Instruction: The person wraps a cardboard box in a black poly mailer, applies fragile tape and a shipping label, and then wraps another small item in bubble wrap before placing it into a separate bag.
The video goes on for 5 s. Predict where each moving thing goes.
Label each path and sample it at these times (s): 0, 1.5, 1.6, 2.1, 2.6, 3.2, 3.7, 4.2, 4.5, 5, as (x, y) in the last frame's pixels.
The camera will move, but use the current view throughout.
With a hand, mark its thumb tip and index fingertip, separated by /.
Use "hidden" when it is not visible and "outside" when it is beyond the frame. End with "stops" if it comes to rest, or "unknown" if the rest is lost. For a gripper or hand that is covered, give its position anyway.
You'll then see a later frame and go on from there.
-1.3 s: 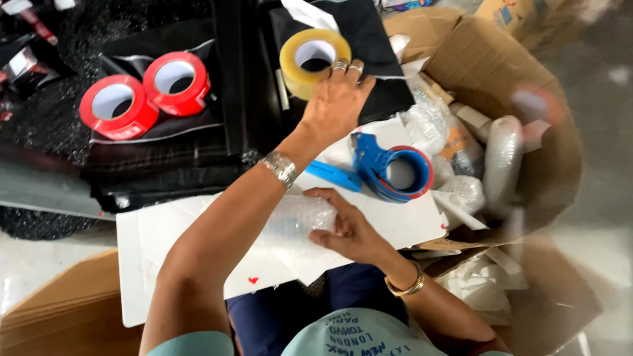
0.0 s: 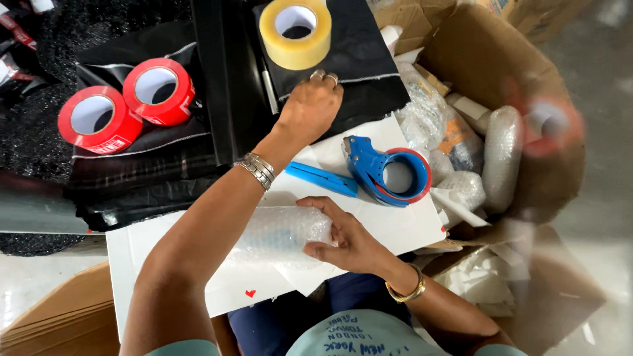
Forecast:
bubble-wrapped item: (282, 235) (281, 239) (281, 238) (269, 243) (278, 243) (312, 197) (299, 220) (312, 189) (311, 202) (299, 241)
black poly mailer: (366, 101) (367, 96) (367, 97) (303, 50) (131, 176) (167, 223) (123, 266) (133, 276) (119, 299) (120, 321)
left hand: (332, 103)/(331, 94) (348, 101)/(336, 98) (348, 96)/(333, 93) (260, 28)/(260, 16) outside (100, 256)/(58, 241) (235, 171)/(214, 169) (199, 220)/(194, 214) (210, 255)/(221, 228) (209, 293)/(179, 249)
right hand: (307, 252)/(301, 206) (309, 255)/(301, 206) (310, 255)/(303, 207) (312, 254)/(304, 209) (325, 254)/(313, 213) (360, 225)/(362, 182) (334, 243)/(336, 198) (359, 229)/(371, 181) (364, 246)/(376, 190) (360, 290)/(367, 226)

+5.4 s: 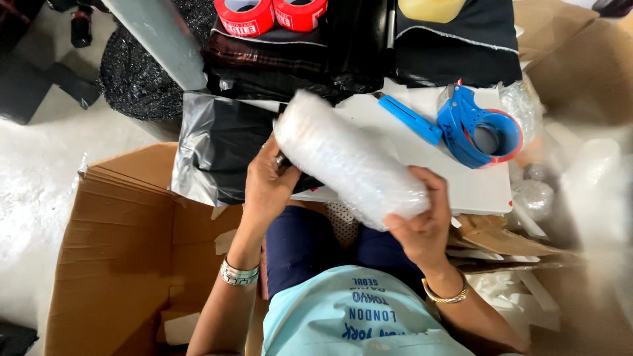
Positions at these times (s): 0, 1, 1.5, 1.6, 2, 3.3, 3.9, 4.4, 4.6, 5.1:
bubble-wrapped item: (350, 160) (340, 171) (305, 208) (310, 210) (343, 189) (384, 150) (308, 195) (315, 198) (344, 196) (328, 183)
black poly mailer: (228, 150) (222, 169) (221, 159) (228, 154) (217, 163) (324, 91) (272, 129) (265, 125) (263, 141) (266, 113)
left hand: (295, 167)/(285, 118) (275, 182)/(271, 146) (255, 190)/(269, 145) (267, 198)/(286, 155) (271, 203)/(282, 156) (340, 215)/(343, 186) (295, 205)/(284, 196) (273, 184)/(263, 183) (319, 210)/(310, 204) (283, 188)/(242, 154)
right hand: (394, 217)/(421, 170) (379, 239)/(414, 195) (342, 250)/(342, 215) (342, 257)/(336, 225) (391, 211)/(388, 182) (393, 208)/(414, 184) (333, 246)/(321, 210) (335, 238)/(335, 204) (331, 227)/(330, 199) (334, 208)/(346, 167)

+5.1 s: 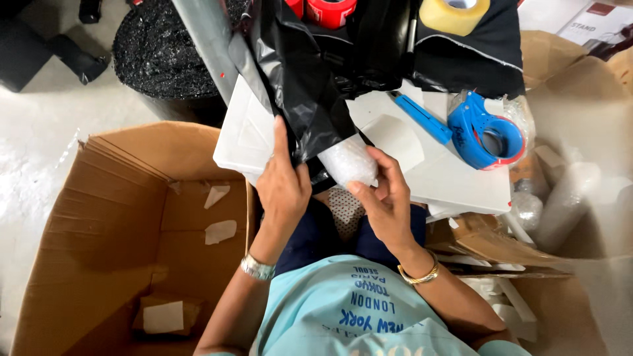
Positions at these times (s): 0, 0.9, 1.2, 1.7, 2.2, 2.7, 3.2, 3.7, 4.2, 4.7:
black poly mailer: (299, 89) (351, 117) (342, 133) (335, 150) (335, 140) (322, 141) (309, 143) (306, 146) (307, 156) (303, 152)
left hand: (302, 164)/(272, 123) (340, 209)/(350, 170) (320, 200)/(307, 174) (290, 164)/(306, 181) (274, 136)/(277, 161) (287, 151)/(277, 151) (273, 175)/(259, 161) (262, 187)/(268, 176) (274, 234)/(264, 178) (269, 237)/(273, 218)
right hand: (352, 184)/(366, 148) (362, 165)/(370, 149) (347, 163)/(349, 152) (369, 185)/(378, 160) (356, 180)/(363, 166) (337, 203)/(343, 179) (338, 237)/(330, 226) (369, 194)/(367, 175) (378, 206)/(372, 192) (281, 238)/(280, 230)

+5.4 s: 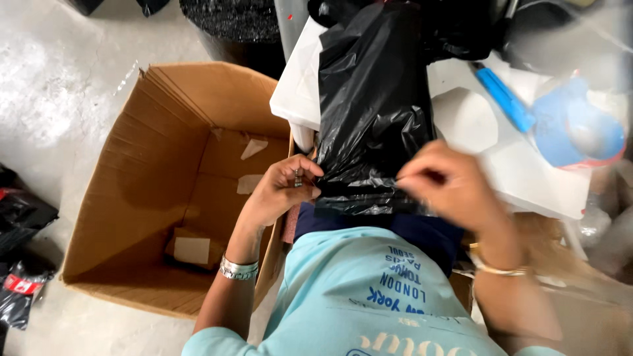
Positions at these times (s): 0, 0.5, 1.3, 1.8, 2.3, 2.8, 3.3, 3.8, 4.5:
black poly mailer: (374, 117) (380, 111) (383, 126) (384, 127) (369, 127) (361, 112) (363, 130) (380, 125) (377, 115)
left hand: (316, 192)/(319, 175) (316, 191)/(318, 175) (301, 175)/(317, 142) (329, 184)/(343, 165) (318, 155)/(330, 181) (326, 153)/(328, 175) (329, 125)/(329, 134) (376, 143)/(377, 130) (328, 104)/(321, 112)
right hand: (400, 182)/(405, 178) (406, 197)/(415, 193) (450, 178)/(441, 149) (449, 190)/(432, 167) (430, 125)/(441, 136) (368, 155)/(386, 103) (397, 154)/(413, 100) (443, 124)/(439, 114) (444, 117)/(447, 112)

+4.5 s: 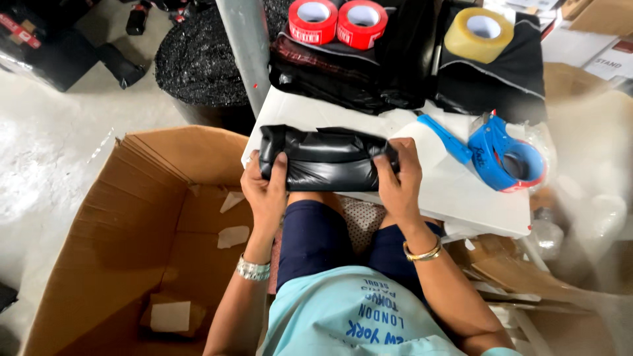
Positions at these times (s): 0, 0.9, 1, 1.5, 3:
black poly mailer: (326, 160) (328, 148) (326, 156) (329, 166) (341, 147)
blue tape dispenser with red tape: (504, 155) (504, 155) (504, 155) (504, 155) (460, 140)
left hand: (284, 156)/(279, 163) (317, 187)/(328, 145) (304, 183)/(315, 138) (290, 184)/(288, 145) (319, 189)/(296, 146)
right hand: (380, 156)/(383, 152) (337, 187)/(332, 149) (343, 181)/(340, 140) (365, 198)/(355, 152) (482, 136)/(487, 119)

